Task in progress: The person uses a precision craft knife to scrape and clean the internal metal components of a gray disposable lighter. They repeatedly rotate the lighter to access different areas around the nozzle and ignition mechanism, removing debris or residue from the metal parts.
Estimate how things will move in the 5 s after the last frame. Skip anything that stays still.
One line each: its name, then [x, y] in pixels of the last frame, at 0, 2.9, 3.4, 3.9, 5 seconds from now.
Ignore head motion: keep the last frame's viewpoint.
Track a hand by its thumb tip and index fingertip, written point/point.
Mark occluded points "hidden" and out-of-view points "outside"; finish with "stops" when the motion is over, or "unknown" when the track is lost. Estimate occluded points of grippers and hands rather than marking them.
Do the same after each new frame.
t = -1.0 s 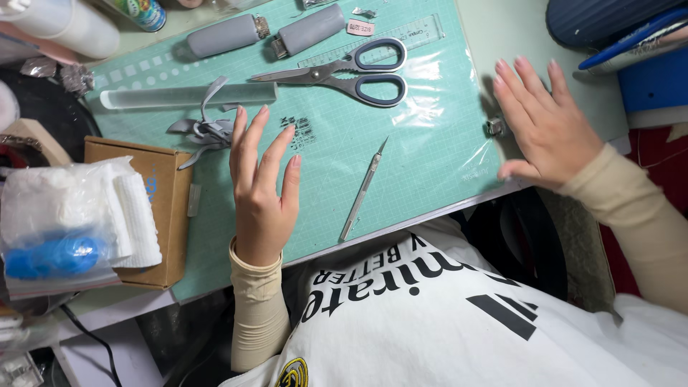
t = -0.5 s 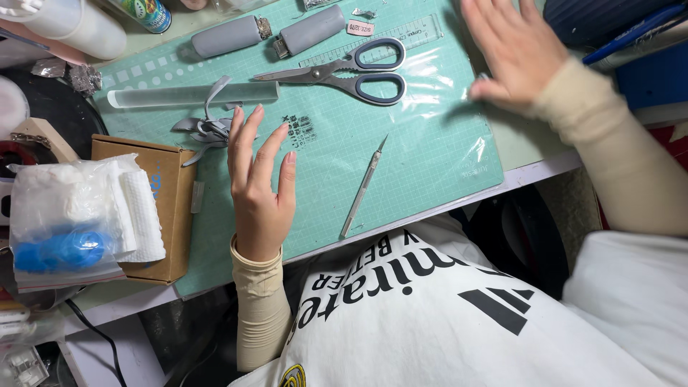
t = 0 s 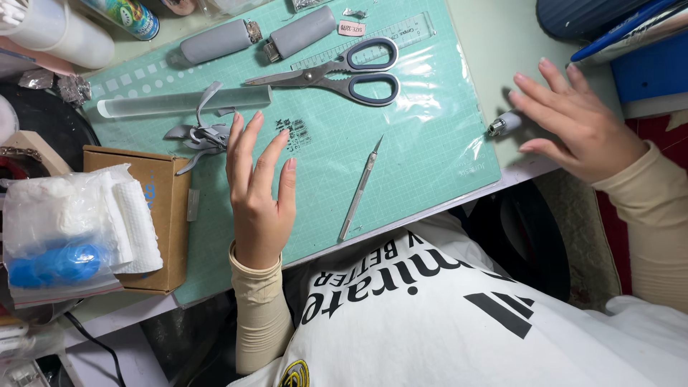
gray clay-covered lighter: [511, 121] hidden [514, 143] [555, 88] [545, 99]

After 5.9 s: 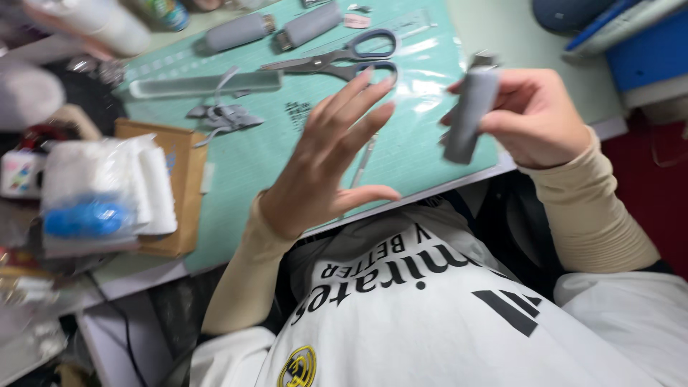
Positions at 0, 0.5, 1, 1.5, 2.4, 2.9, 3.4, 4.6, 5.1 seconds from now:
gray clay-covered lighter: [471, 111] [358, 113] [349, 111] [360, 135] [287, 82] [342, 116] [370, 132] [373, 123] [368, 119]
silver precision craft knife: [363, 164] [363, 164] [363, 164] [369, 170] [379, 181] [547, 119] [469, 98] [477, 129] [478, 128]
left hand: [395, 198]/[379, 108] [383, 159]/[304, 59] [380, 149]/[265, 63] [376, 170]/[312, 123] [341, 107]/[215, 42] [380, 145]/[308, 74] [397, 158]/[357, 94] [372, 121]/[376, 89] [365, 117]/[366, 86]
right hand: [478, 117]/[457, 89] [374, 128]/[346, 89] [377, 147]/[349, 118] [387, 164]/[358, 132] [387, 176]/[382, 164] [553, 119]/[547, 120] [454, 113]/[442, 104] [436, 119]/[449, 113] [429, 118]/[444, 107]

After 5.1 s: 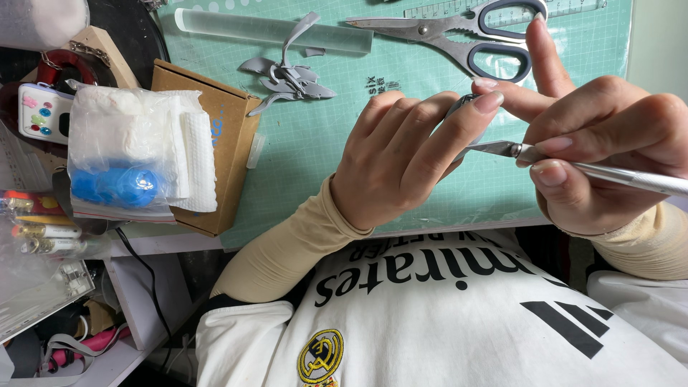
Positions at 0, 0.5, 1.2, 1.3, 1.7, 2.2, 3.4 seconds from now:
gray clay-covered lighter: [463, 134] [465, 141] [472, 177] [471, 180] [470, 190] [470, 198] [472, 212]
silver precision craft knife: [607, 172] [605, 173] [614, 190] [615, 190] [617, 186] [614, 183] [617, 178]
left hand: [454, 126]/[481, 98] [465, 135]/[490, 99] [484, 192]/[492, 158] [486, 194]/[491, 163] [485, 206]/[492, 175] [483, 216]/[493, 186] [489, 230]/[498, 201]
right hand: [552, 152]/[573, 139] [548, 156]/[575, 142] [554, 178]/[583, 169] [551, 178]/[581, 172] [551, 179]/[571, 183] [551, 186]/[574, 180] [562, 184]/[582, 181]

